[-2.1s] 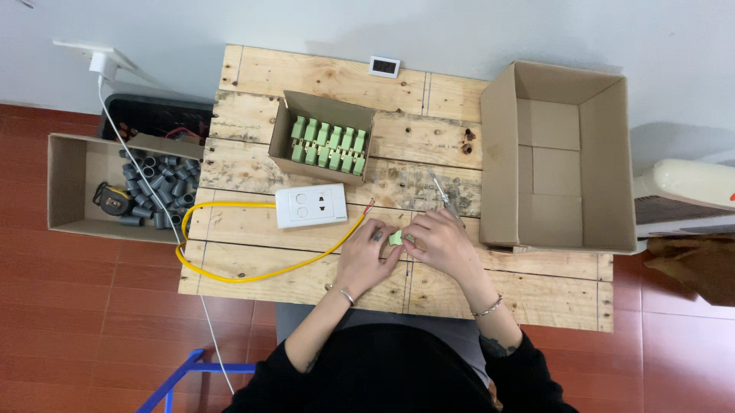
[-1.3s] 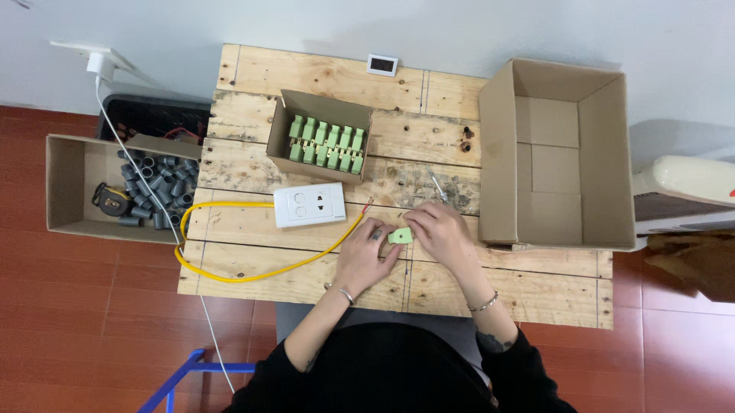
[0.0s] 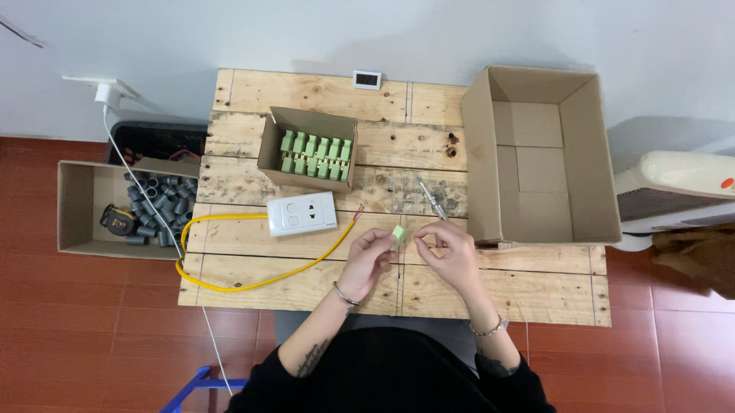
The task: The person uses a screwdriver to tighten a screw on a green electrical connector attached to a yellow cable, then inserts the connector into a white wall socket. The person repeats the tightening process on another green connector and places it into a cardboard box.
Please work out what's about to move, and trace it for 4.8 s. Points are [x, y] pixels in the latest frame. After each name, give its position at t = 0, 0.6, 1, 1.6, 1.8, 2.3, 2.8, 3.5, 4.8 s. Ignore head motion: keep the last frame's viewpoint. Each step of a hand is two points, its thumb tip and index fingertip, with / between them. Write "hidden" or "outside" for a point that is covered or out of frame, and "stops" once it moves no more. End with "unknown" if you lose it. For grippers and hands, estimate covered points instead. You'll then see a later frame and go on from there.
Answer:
clear-handled screwdriver: [433, 201] [433, 201] [433, 201] [433, 201] [433, 201] [426, 210] [430, 234] [430, 234] [425, 244]
left hand: [395, 239]/[394, 237] [392, 233]/[394, 242] [392, 233]/[396, 241] [392, 232]/[396, 240] [392, 229]/[399, 237] [382, 224]/[390, 227] [385, 225]/[394, 229] stops
right hand: [415, 241]/[415, 238] [405, 237]/[402, 238] [406, 239]/[402, 239] [407, 238]/[403, 235] [429, 224]/[424, 220] [432, 224]/[433, 216] [439, 238]/[444, 229] [436, 237]/[444, 226] [415, 248]/[419, 248]

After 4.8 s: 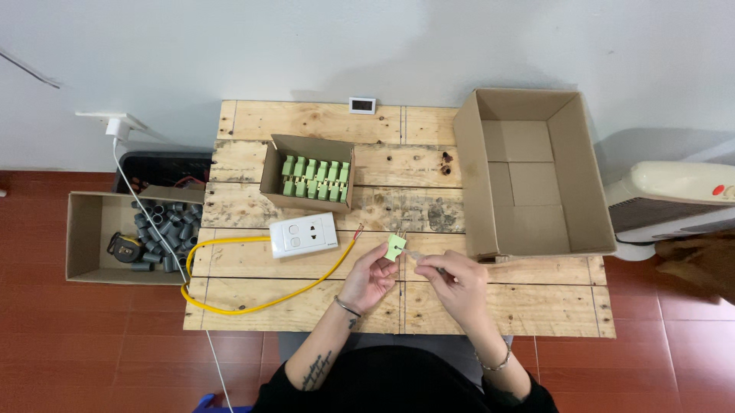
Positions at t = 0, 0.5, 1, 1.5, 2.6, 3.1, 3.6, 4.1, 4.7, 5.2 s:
clear-handled screwdriver: [424, 260] [423, 255] [425, 253] [427, 255] [431, 247] [433, 245] [427, 253] [429, 250] stops
right hand: [414, 265]/[418, 264] [425, 259]/[434, 252] [434, 259]/[424, 251] [427, 254]/[437, 254] [438, 251]/[435, 243] [445, 248]/[433, 236] [425, 259]/[438, 255] [439, 253]/[426, 249] [427, 253]/[431, 245] [437, 248]/[432, 238]

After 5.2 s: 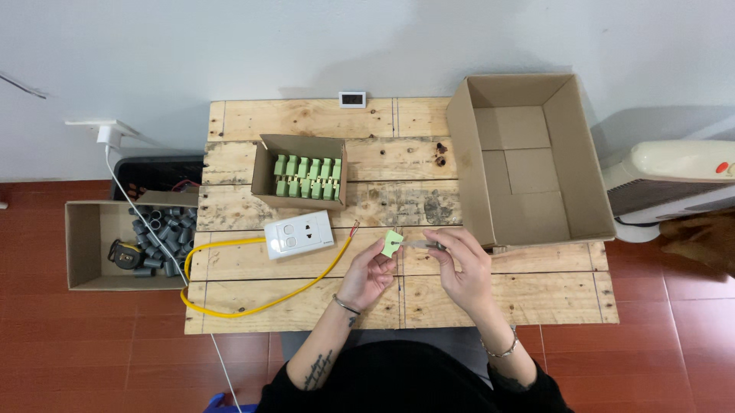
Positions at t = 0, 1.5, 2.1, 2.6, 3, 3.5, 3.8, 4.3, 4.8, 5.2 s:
right hand: [430, 244]/[424, 233] [434, 245]/[421, 232] [433, 245]/[420, 233] [421, 248]/[419, 242] [412, 248]/[412, 246] [413, 252]/[421, 247] [410, 247]/[410, 242] [418, 248]/[421, 246] [427, 251]/[424, 250] [426, 251]/[425, 252]

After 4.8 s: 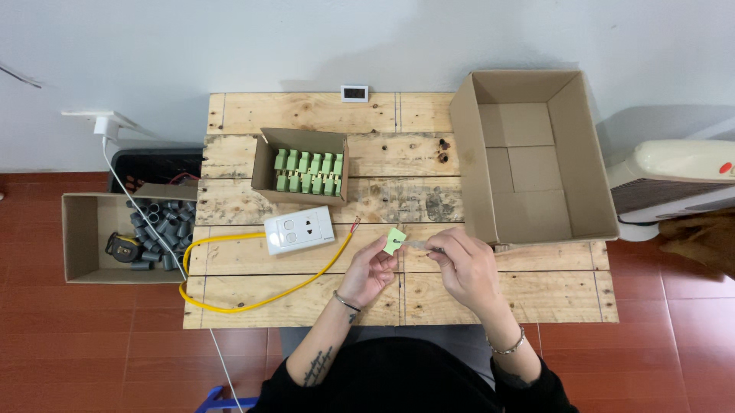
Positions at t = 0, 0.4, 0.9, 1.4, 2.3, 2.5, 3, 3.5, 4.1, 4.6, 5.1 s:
right hand: [430, 249]/[427, 248] [429, 249]/[428, 250] [440, 251]/[421, 240] [440, 244]/[415, 246] [418, 251]/[419, 246] [414, 251]/[417, 244] [417, 251]/[426, 238] [428, 244]/[417, 234] [421, 243]/[421, 246] [429, 239]/[425, 234] [434, 242]/[429, 233]

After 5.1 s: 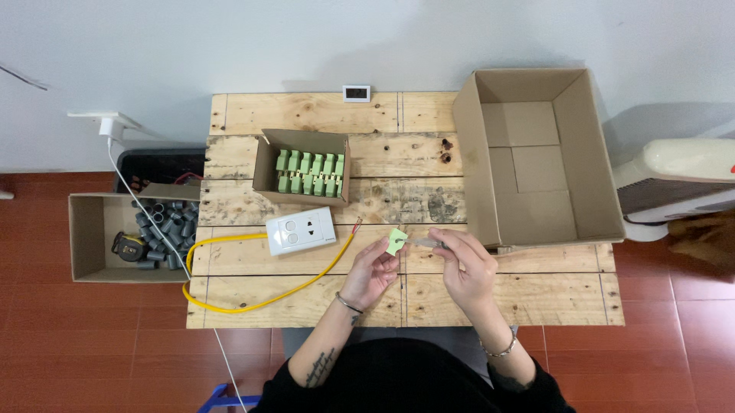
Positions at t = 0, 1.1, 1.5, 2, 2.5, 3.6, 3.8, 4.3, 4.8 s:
green electrical plug: [396, 241] [396, 241] [395, 242] [395, 241] [393, 240] [276, 151] hidden hidden hidden
clear-handled screwdriver: [425, 242] [425, 243] [424, 246] [424, 248] [437, 242] [420, 223] stops
left hand: [389, 238]/[393, 242] [390, 238]/[392, 244] [389, 239]/[391, 244] [389, 238]/[391, 242] [386, 241]/[391, 239] [279, 156]/[269, 153] [264, 173]/[268, 169] [279, 178]/[277, 170] [280, 179]/[281, 175]
right hand: [435, 244]/[430, 236] [429, 244]/[428, 238] [424, 245]/[429, 243] [425, 247]/[430, 245] [435, 251]/[436, 251] [411, 259]/[408, 247] [414, 258]/[412, 246] stops

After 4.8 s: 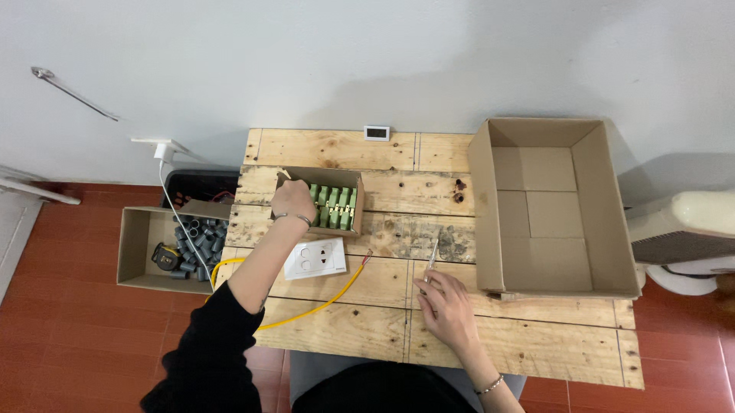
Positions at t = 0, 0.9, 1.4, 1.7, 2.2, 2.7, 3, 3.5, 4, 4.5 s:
clear-handled screwdriver: [432, 257] hidden hidden hidden hidden [425, 280] stops
left hand: [300, 207]/[301, 203] [294, 198]/[299, 197] [287, 198]/[292, 199] [286, 201]/[291, 200] [285, 204]/[291, 202] [295, 212]/[284, 201] [291, 214]/[290, 209] [287, 208]/[289, 206] [286, 209]/[290, 208] [280, 207]/[286, 207]
right hand: [421, 295]/[417, 282] [321, 193]/[319, 197] [308, 185]/[308, 189] [308, 186]/[308, 189] [307, 186]/[308, 192] [302, 192]/[305, 199] [303, 189]/[309, 197] [307, 189]/[313, 199] stops

